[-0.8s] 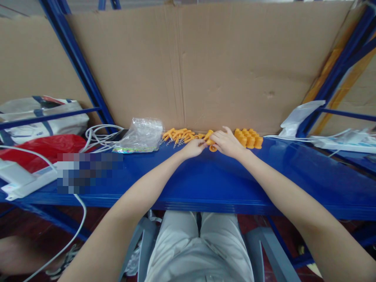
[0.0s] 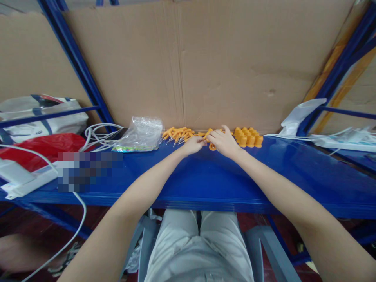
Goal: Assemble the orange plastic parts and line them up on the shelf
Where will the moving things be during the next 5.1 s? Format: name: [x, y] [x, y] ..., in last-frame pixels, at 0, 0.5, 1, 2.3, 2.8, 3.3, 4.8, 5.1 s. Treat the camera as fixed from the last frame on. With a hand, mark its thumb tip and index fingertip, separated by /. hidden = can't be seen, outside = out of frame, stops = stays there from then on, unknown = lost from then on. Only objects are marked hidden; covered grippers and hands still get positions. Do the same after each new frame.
orange plastic corkscrew sleeve: [209, 139] [237, 128] hidden hidden hidden hidden hidden hidden
orange T-handle with metal screw: [203, 140] [193, 136] [186, 133] [177, 128] [177, 126] hidden hidden hidden
left hand: [207, 141]/[207, 147] [199, 136]/[196, 141] [191, 133]/[192, 133] [182, 139]/[181, 133] [183, 138]/[181, 132] unknown
right hand: [213, 139]/[207, 141] [236, 129]/[235, 126] [252, 139]/[251, 134] [242, 141]/[246, 135] [240, 141]/[246, 135] [242, 136]/[245, 133] [210, 133]/[211, 124] [210, 133]/[212, 131]

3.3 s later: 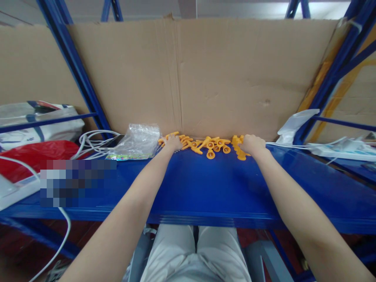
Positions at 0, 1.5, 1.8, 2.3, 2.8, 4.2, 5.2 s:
orange plastic corkscrew sleeve: hidden [215, 138] [209, 141] [207, 141] [209, 142] [209, 145] [206, 147]
right hand: [240, 144]/[243, 142] [207, 141]/[209, 132] [208, 141]/[210, 140] [207, 139]/[212, 143] [210, 146]/[207, 139] [212, 147]/[207, 144] [208, 149]/[202, 145]

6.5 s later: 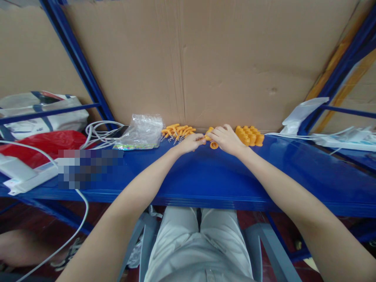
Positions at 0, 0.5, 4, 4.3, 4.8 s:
orange T-handle with metal screw: [201, 139] [193, 146] [193, 135] [188, 133] [176, 123]
left hand: [206, 141]/[206, 144] [206, 142]/[204, 147] [194, 136]/[195, 138] [188, 134]/[192, 131] [183, 132]/[182, 126]

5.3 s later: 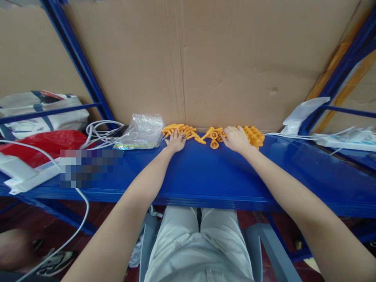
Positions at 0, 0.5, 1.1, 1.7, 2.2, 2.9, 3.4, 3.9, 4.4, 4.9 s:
orange plastic corkscrew sleeve: hidden hidden hidden [216, 133] [211, 135] [207, 135] [207, 116] [225, 124] [238, 130] [235, 131]
orange T-handle with metal screw: hidden hidden hidden [206, 137] [203, 136] [197, 140] [189, 128] [200, 126] [185, 118] [184, 118]
left hand: [185, 138]/[183, 131] [197, 145]/[200, 137] [201, 148]/[205, 143] [204, 143]/[208, 132] [201, 138]/[204, 137] [203, 144]/[202, 148] [202, 123]/[206, 129] [204, 129]/[204, 133] [186, 124]/[189, 124] [181, 123]/[185, 120]
right hand: [222, 135]/[222, 134] [216, 145]/[211, 142] [220, 137]/[219, 139] [221, 127]/[219, 131] [213, 128]/[215, 134] [212, 133]/[205, 132] [212, 113]/[205, 113] [214, 119]/[211, 122] [237, 129]/[235, 126] [234, 131]/[232, 131]

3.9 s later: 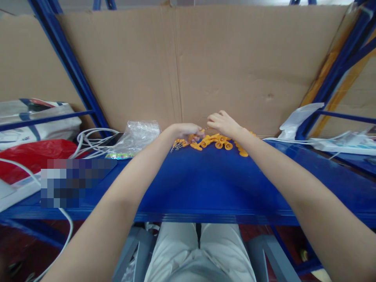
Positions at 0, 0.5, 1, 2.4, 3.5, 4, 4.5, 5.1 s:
orange plastic corkscrew sleeve: [223, 130] [236, 136] [234, 137] hidden hidden hidden hidden hidden
orange T-handle with metal screw: [198, 133] [183, 125] [181, 125] hidden hidden hidden hidden hidden
left hand: [202, 136]/[202, 140] [183, 130]/[187, 130] [178, 129]/[182, 127] unknown
right hand: [212, 125]/[209, 128] [235, 135]/[233, 132] [233, 137]/[230, 137] [215, 135]/[217, 137] [212, 140]/[211, 137] [208, 140]/[210, 136] [205, 139]/[203, 132] [206, 138]/[203, 134]

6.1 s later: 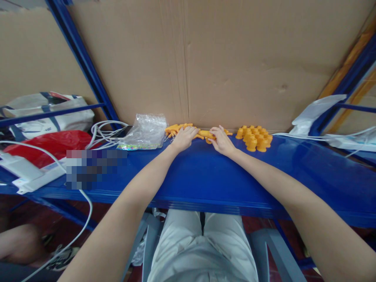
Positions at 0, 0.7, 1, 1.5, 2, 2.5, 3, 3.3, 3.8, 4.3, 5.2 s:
orange plastic corkscrew sleeve: [206, 134] [206, 134] [205, 136] [204, 138] [208, 134] [209, 133] [209, 132] [212, 132] [246, 124] [244, 133] [240, 136]
orange T-handle with metal screw: [197, 134] [197, 134] [196, 135] [197, 134] [189, 128] [182, 121] [184, 124] stops
left hand: [191, 135]/[198, 131] [196, 135]/[198, 134] [196, 135]/[196, 137] [197, 137]/[198, 138] [193, 134]/[196, 133] [184, 130]/[189, 129] [188, 134]/[189, 129] [187, 136]/[188, 130] [185, 137]/[188, 132] [186, 135]/[187, 132] [188, 136]/[188, 129]
right hand: [208, 139]/[205, 134] [209, 137]/[204, 130] [208, 140]/[202, 132] [206, 141]/[200, 134] [211, 137]/[206, 130] [212, 137]/[207, 131] [212, 137]/[206, 130] [215, 133]/[208, 127] [243, 123]/[245, 120] [243, 135]/[242, 133] [244, 134]/[242, 133]

